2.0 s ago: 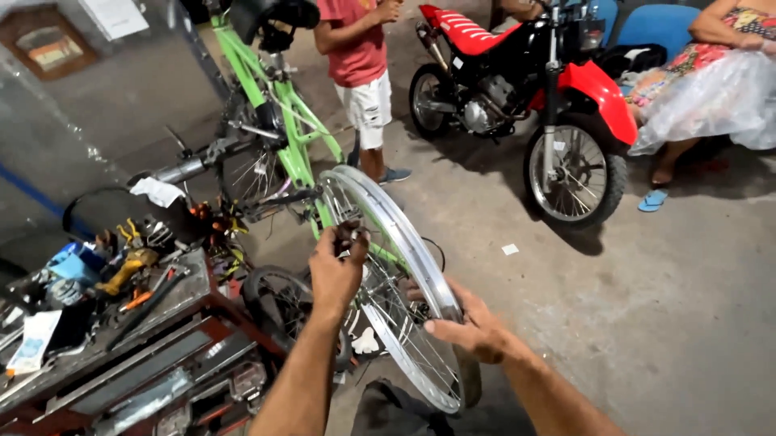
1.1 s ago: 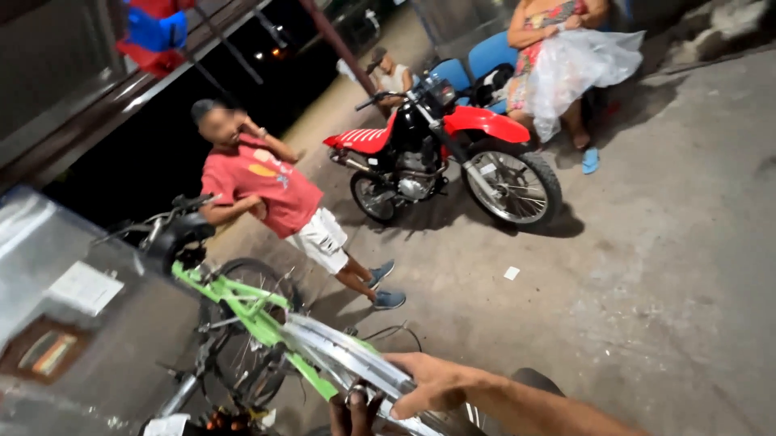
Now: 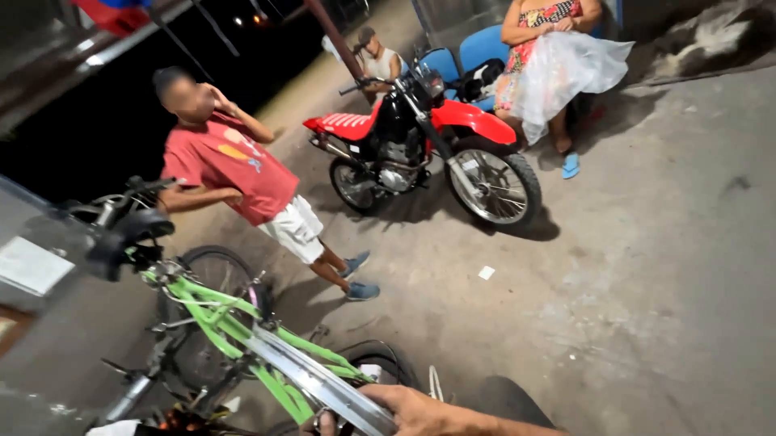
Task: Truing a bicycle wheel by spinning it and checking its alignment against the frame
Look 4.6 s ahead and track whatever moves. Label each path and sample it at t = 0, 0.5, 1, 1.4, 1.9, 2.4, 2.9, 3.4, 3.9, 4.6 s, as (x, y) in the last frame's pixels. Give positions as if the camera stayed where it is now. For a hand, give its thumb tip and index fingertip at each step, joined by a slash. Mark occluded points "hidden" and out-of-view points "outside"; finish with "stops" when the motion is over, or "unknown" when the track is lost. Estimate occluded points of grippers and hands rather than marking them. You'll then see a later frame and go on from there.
silver bicycle wheel without tire: (327, 394) (316, 390) (327, 401) (330, 403) (333, 404) (326, 411) stops
round metal spoke wrench: hidden (329, 432) (326, 427) (320, 425) (324, 422) (322, 423) (323, 413) (331, 419) (324, 420) (296, 414)
right hand: outside/(342, 404) (349, 423)/(331, 391) (348, 424)/(334, 390) (344, 422)/(325, 384) (342, 421)/(324, 386) (338, 426)/(322, 387) (338, 421)/(319, 391) (341, 425)/(326, 395) (334, 421)/(318, 388) (330, 418)/(318, 380)

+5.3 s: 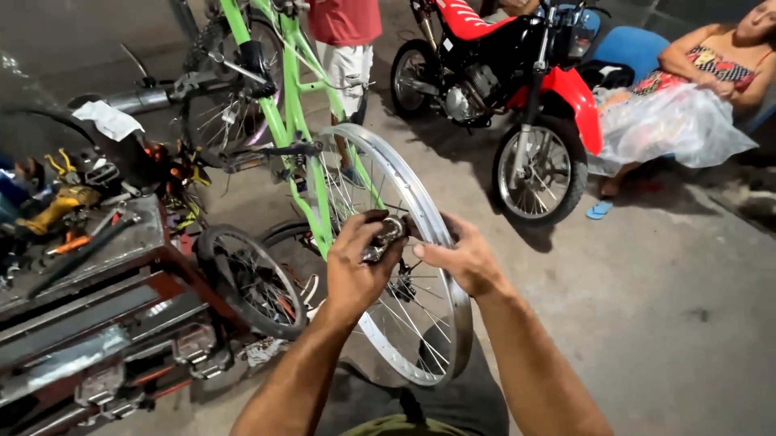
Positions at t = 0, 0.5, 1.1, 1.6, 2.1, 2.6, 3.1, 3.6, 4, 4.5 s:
silver bicycle wheel without tire: (390, 257) (386, 257) (384, 268) (396, 267) (402, 266) (401, 252) (399, 262) (422, 263) (422, 260) (416, 258)
round metal spoke wrench: (387, 233) (396, 230) (396, 233) (400, 230) (406, 238) (413, 252) (393, 246) (386, 260) (389, 254) (392, 267)
left hand: (404, 240)/(391, 230) (404, 243)/(395, 227) (409, 241)/(410, 218) (413, 244)/(413, 216) (423, 247)/(407, 237) (421, 249)/(420, 242) (416, 242)/(403, 237) (403, 257)/(394, 247) (394, 258)/(393, 246) (413, 264)/(405, 244)
right hand: (402, 250)/(407, 220) (400, 253)/(407, 226) (413, 252)/(408, 233) (415, 262)/(413, 223) (409, 256)/(427, 219) (421, 261)/(443, 202) (411, 262)/(436, 208) (435, 275)/(433, 211) (435, 268)/(437, 219) (432, 280)/(446, 215)

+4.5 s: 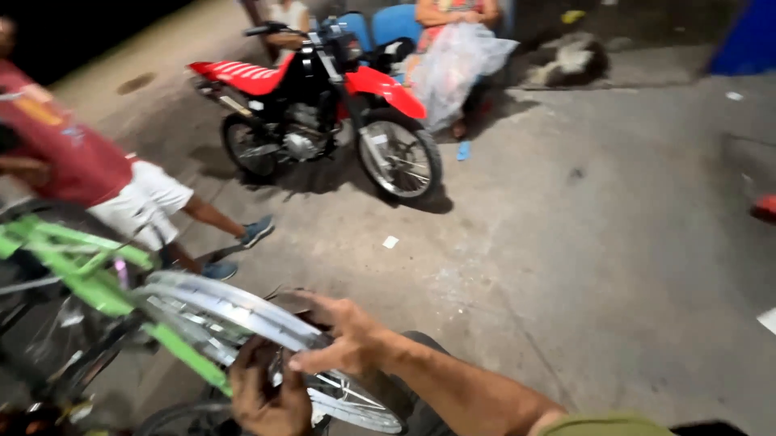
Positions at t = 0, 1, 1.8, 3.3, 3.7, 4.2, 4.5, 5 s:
silver bicycle wheel without tire: (276, 354) (273, 358) (277, 362) (257, 377) (260, 351) (260, 345) (258, 349) (237, 373)
round metal spoke wrench: (276, 367) (267, 340) (270, 352) (182, 358) (198, 327) (224, 316) (232, 320) (238, 334)
left hand: (294, 349)/(276, 335) (276, 347)/(269, 344) (278, 361)/(277, 357) (182, 371)/(200, 364) (219, 318)/(202, 317) (249, 310)/(228, 308) (257, 316)/(237, 315) (259, 336)/(231, 332)
right hand: (301, 362)/(283, 291) (286, 361)/(259, 310) (281, 353)/(271, 330) (284, 348)/(270, 322) (294, 345)/(280, 324) (293, 344)/(274, 327) (297, 354)/(280, 336) (265, 347)/(258, 336)

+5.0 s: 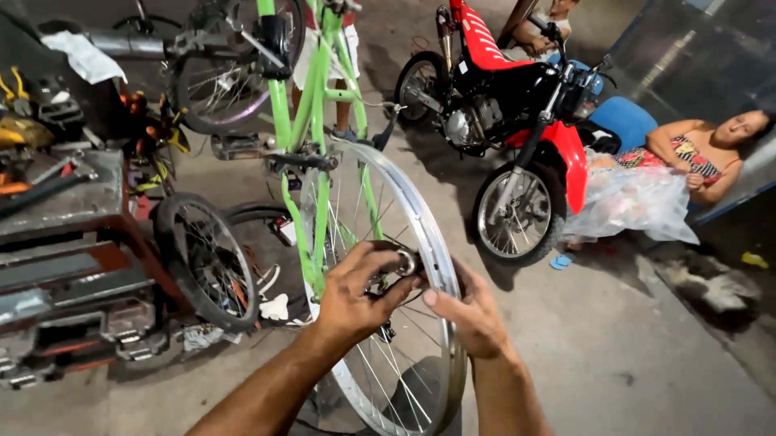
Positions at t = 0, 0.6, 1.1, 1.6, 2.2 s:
silver bicycle wheel without tire: (382, 291) (372, 294) (387, 286) (404, 289) (427, 284)
round metal spoke wrench: (404, 263) (407, 266) (411, 272) (417, 272) (415, 291)
left hand: (414, 280)/(402, 257) (416, 280)/(417, 250) (427, 273)/(416, 268) (433, 286)/(419, 273) (434, 301)/(426, 287)
right hand: (426, 300)/(417, 282) (421, 303)/(419, 267) (427, 305)/(452, 258) (438, 322)/(444, 252) (456, 329)/(454, 268)

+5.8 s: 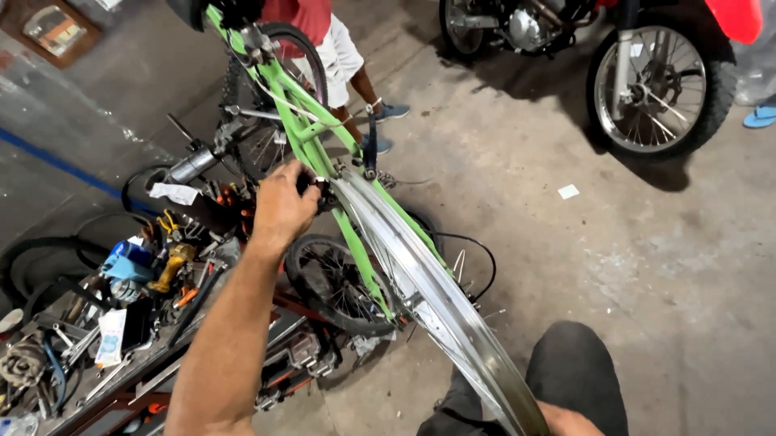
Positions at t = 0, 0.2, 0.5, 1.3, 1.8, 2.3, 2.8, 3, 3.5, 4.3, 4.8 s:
silver bicycle wheel without tire: hidden (430, 306) (433, 304) (439, 297) (452, 292) (419, 299) (369, 321) (344, 332) (415, 306) (376, 322) (377, 317)
round metal spoke wrench: (321, 188) (323, 189) (321, 186) (327, 176) (323, 109) (296, 225) (382, 297) (386, 296) (392, 296) (424, 282) (414, 290)
left hand: (318, 188)/(302, 160) (319, 188)/(303, 162) (320, 184)/(315, 179) (324, 188)/(314, 159) (327, 135)/(322, 131) (287, 212)/(296, 209) (395, 310)/(385, 300) (402, 304)/(378, 295) (406, 306)/(386, 289) (429, 305)/(425, 296) (412, 305)/(416, 287)

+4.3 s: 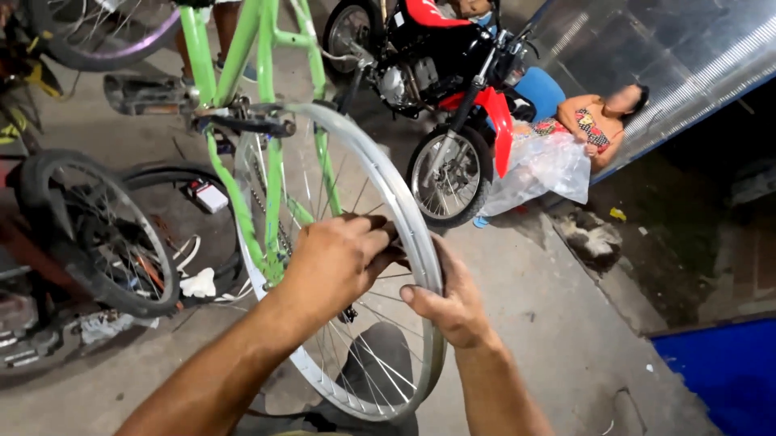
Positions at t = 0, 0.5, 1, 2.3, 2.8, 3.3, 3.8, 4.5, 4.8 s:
silver bicycle wheel without tire: (342, 264) (348, 259) (347, 264) (365, 246) (358, 240) (370, 259) (364, 275) (325, 295) (330, 292)
round metal spoke wrench: (390, 240) (392, 243) (385, 229) hidden hidden hidden hidden (373, 240) (376, 247)
left hand: (391, 261)/(384, 253) (387, 255)/(392, 241) (391, 233)/(403, 220) (368, 246)/(377, 241) (343, 236)/(339, 262) (372, 258)/(386, 246) (404, 256)/(408, 259) (390, 255)/(366, 233) (391, 269)/(373, 245)
right hand: (389, 291)/(396, 232) (409, 294)/(418, 223) (418, 303)/(426, 232) (425, 259)/(416, 245) (404, 264)/(389, 236) (414, 269)/(413, 256) (433, 259)/(422, 254) (398, 283)/(394, 228) (410, 299)/(409, 268)

